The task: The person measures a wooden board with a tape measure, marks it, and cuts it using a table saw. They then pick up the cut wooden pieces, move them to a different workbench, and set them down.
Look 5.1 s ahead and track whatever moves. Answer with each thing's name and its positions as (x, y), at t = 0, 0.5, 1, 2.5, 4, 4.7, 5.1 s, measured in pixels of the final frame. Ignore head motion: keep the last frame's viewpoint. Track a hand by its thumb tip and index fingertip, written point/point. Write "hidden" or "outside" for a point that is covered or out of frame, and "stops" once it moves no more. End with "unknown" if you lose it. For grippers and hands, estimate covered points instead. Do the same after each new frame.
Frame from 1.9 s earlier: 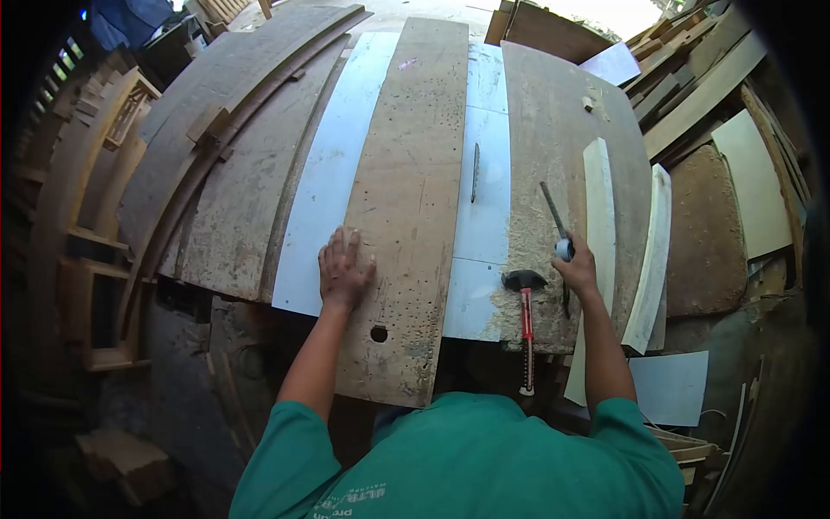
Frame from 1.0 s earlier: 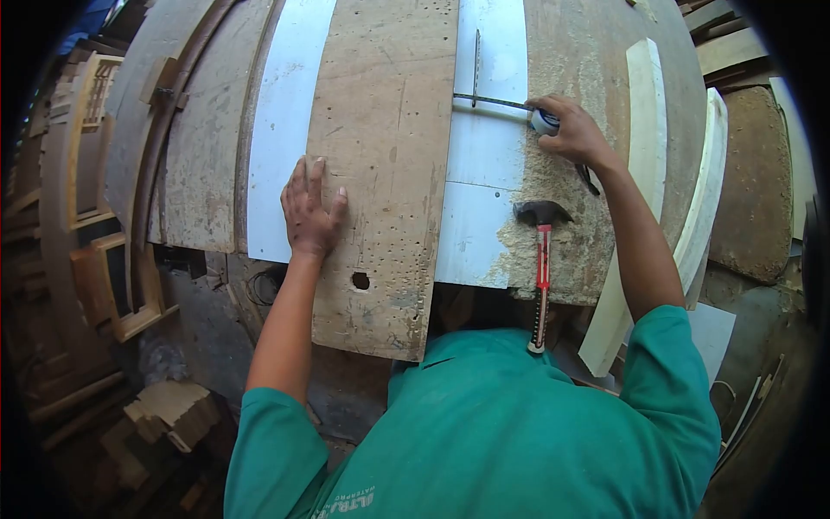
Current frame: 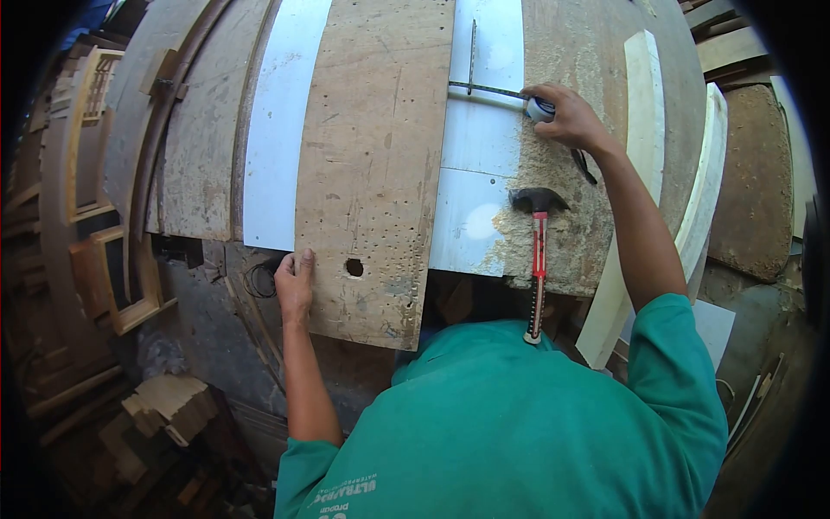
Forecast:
blue and white tape measure: (541, 109) (541, 108) (541, 107) (540, 107) (539, 30) (562, 39) (573, 111)
wide plywood board with a hole: (373, 127) (374, 128) (374, 129) (376, 126) (384, 70) (384, 61) (382, 76)
right hand: (544, 126)/(528, 92) (544, 125)/(528, 92) (544, 125)/(527, 91) (545, 122)/(528, 90) (540, 40)/(528, 22) (562, 54)/(561, 29) (567, 128)/(565, 93)

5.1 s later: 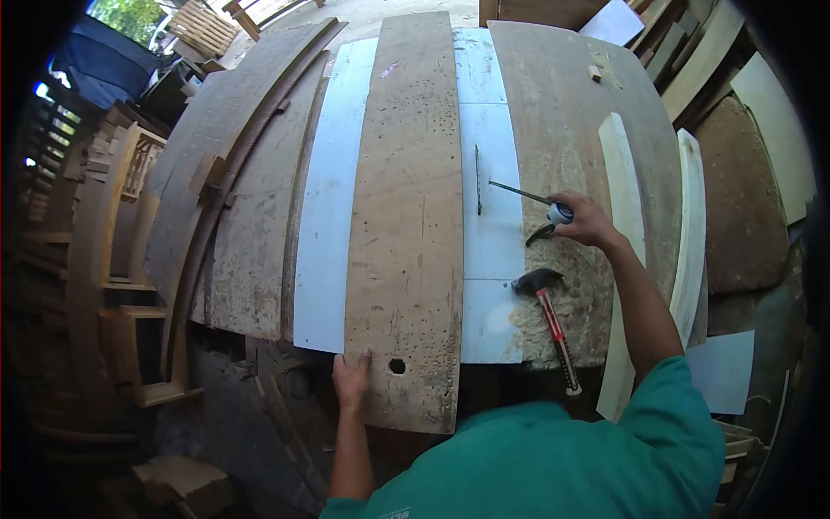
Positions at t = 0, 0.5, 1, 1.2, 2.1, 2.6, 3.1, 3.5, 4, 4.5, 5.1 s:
blue and white tape measure: (560, 213) (534, 220) (534, 219) (534, 218) (586, 244) stops
red-handled claw hammer: (551, 319) (551, 319) (551, 319) (551, 319) (552, 319) (549, 239) (464, 17) (458, 64) (582, 192) (521, 366) (636, 368)
left hand: (368, 351)/(350, 351) (369, 349)/(351, 346) (368, 348)/(351, 346) (368, 348)/(352, 346) (408, 246)/(384, 227) (429, 235)/(410, 208) stops
right hand: (558, 228)/(552, 198) (536, 237)/(526, 208) (535, 234)/(524, 208) (536, 234)/(524, 206) (549, 323)/(567, 304) (555, 267)/(561, 251) (479, 43)/(481, 44) (470, 82)/(480, 85) (524, 248)/(519, 233) (468, 391)/(465, 381) (625, 408)/(628, 401)

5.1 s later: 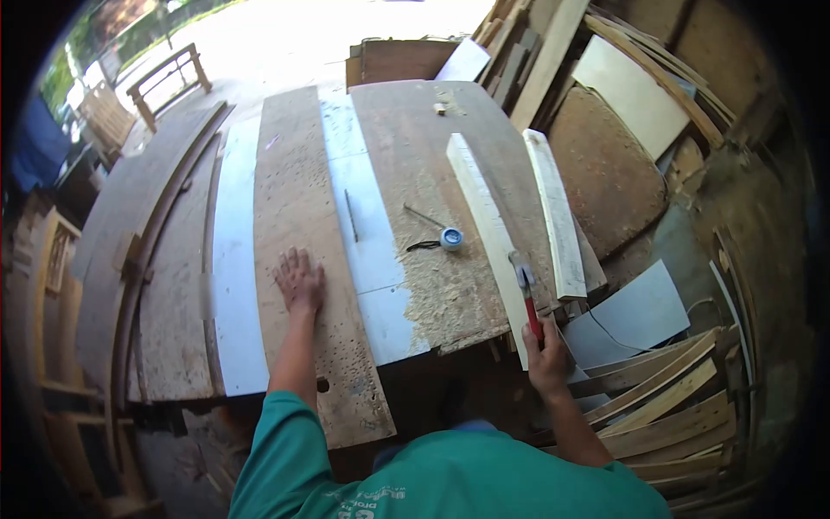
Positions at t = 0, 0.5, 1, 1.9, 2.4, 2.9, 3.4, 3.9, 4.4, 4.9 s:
blue and white tape measure: (451, 239) (451, 239) (451, 239) (548, 234) (535, 248) (523, 260) stops
red-handled claw hammer: (529, 305) (531, 250) stops
pale wooden plank: (492, 234) (492, 234) (492, 234) (492, 234) (505, 244) (466, 344) (413, 394) (404, 386) (425, 384) (425, 360)
left hand: (318, 265)/(301, 250) (313, 277)/(298, 265) (473, 266)/(473, 237) (569, 269)/(577, 257) (322, 395)/(301, 383) (291, 427)/(295, 423) (416, 402)/(409, 369) (402, 395)/(399, 363) (407, 451)/(416, 416) (394, 427)/(406, 383)
right hand: (527, 328)/(531, 326) (604, 266)/(614, 253) (515, 311)/(517, 311) (540, 342)/(538, 335) (538, 304)/(550, 303) (506, 433)/(490, 430) (448, 472)/(457, 473) (440, 464)/(448, 464) (446, 458)/(413, 467) (447, 441)/(405, 445)

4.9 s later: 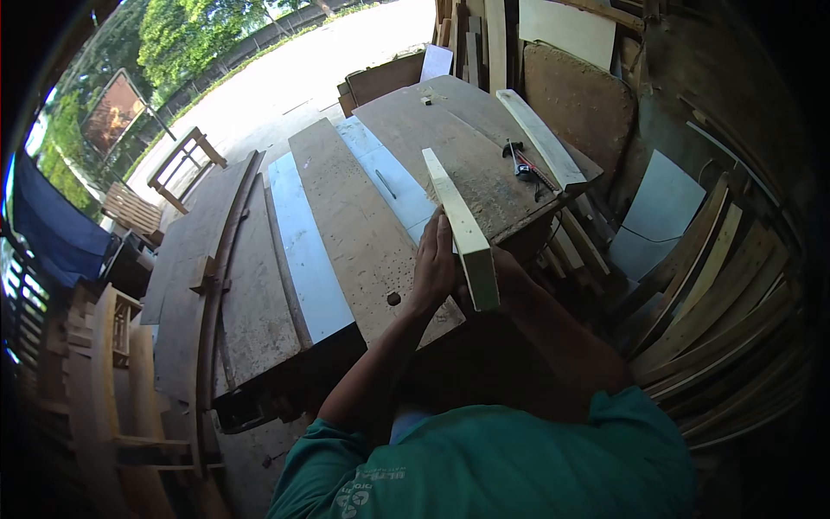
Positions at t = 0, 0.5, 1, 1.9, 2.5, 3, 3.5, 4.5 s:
pale wooden plank: (458, 221) (476, 268) (463, 283) (452, 270) (445, 261) (441, 255) (436, 249) (425, 232)
left hand: (436, 222)/(439, 207) (452, 286)/(452, 278) (460, 298)/(448, 275) (445, 286)/(436, 263) stops
right hand: (479, 231)/(451, 244) (518, 324)/(524, 329) (512, 337)/(525, 340) (496, 320)/(513, 325) (488, 309)/(505, 314) (484, 302)/(500, 310) (476, 293)/(494, 301) (459, 268)/(477, 280)

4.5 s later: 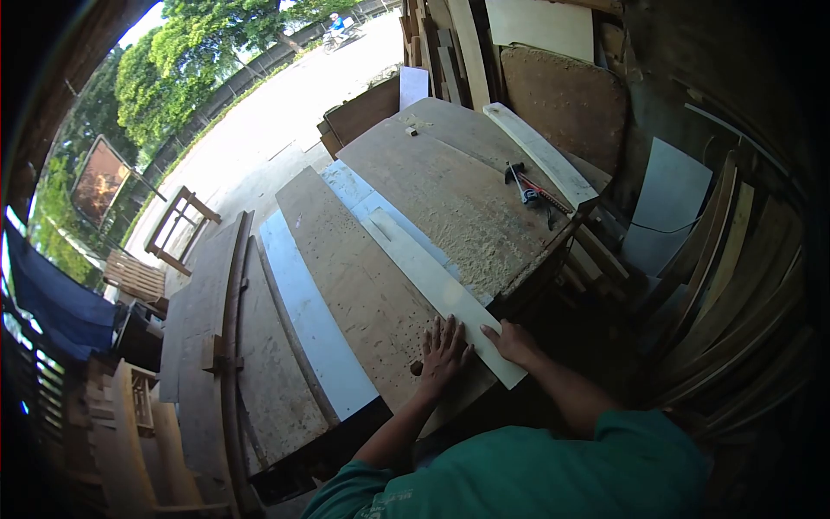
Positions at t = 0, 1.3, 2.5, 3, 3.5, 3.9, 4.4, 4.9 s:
pale wooden plank: (438, 289) (431, 279) (425, 254) (583, 232) (546, 345) (503, 355) (480, 335) (475, 329)
right hand: (482, 327)/(503, 332) (478, 319)/(496, 331) (492, 318)/(496, 327) (646, 329)/(637, 309) (628, 417)/(640, 398) (566, 431)/(574, 411) (543, 410)/(552, 390) (536, 404)/(547, 386)

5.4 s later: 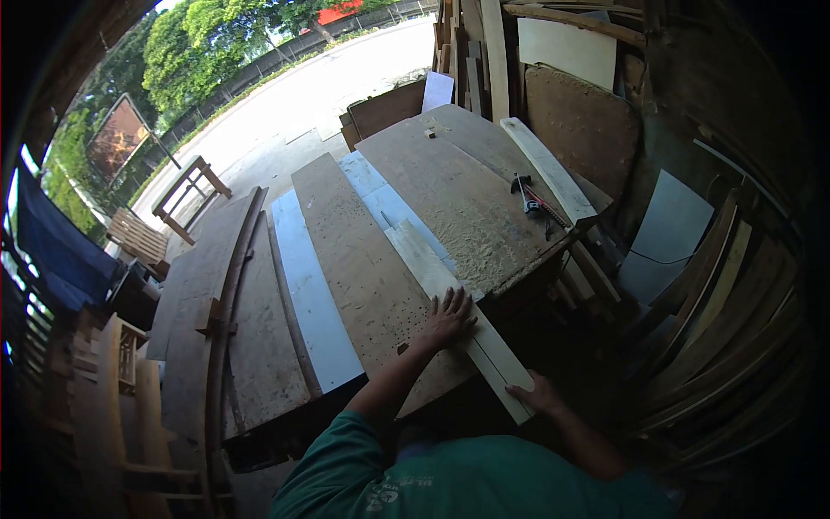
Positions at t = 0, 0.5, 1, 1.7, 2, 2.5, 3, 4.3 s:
pale wooden plank: (456, 311) (449, 302) (444, 292) (435, 278) (432, 273) (422, 256) (414, 248) (405, 231)
left hand: (475, 322)/(467, 296) (473, 333)/(452, 305) (463, 320)/(444, 293) (459, 308)/(436, 284) (493, 365)/(463, 322) (486, 355)/(460, 310) (475, 343)/(448, 296) (452, 319)/(432, 274)
right hand: (508, 389)/(520, 376) (499, 378)/(513, 367) (490, 365)/(503, 356) (477, 346)/(490, 340) (473, 339)/(487, 332) (464, 324)/(479, 322) (452, 311)/(472, 308) (459, 308)/(449, 300)

